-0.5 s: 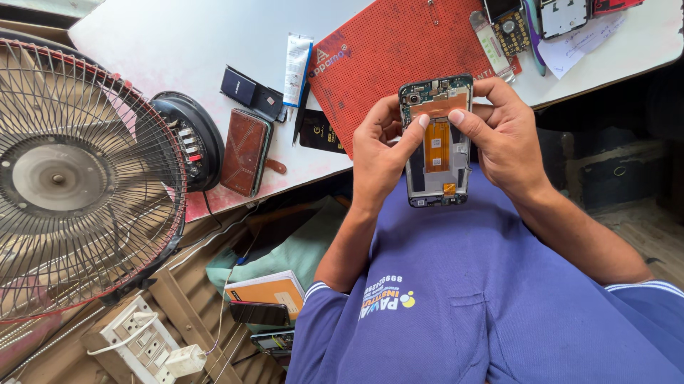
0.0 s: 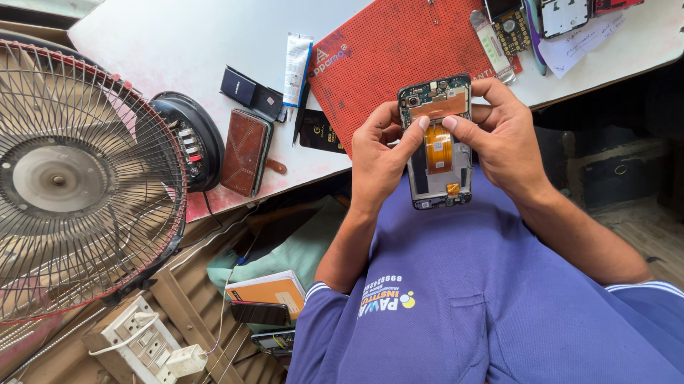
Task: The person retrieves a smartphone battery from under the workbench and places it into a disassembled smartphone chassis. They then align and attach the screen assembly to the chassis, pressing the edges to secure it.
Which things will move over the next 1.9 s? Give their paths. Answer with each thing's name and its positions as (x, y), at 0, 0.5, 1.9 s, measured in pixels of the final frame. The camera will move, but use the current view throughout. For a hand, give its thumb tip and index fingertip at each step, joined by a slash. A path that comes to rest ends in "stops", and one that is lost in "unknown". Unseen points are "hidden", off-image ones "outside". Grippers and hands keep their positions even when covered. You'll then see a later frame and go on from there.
left hand: (424, 122)/(422, 109) (430, 124)/(415, 88) (433, 129)/(416, 100)
right hand: (453, 119)/(456, 93) (446, 124)/(448, 95) (446, 138)/(446, 126)

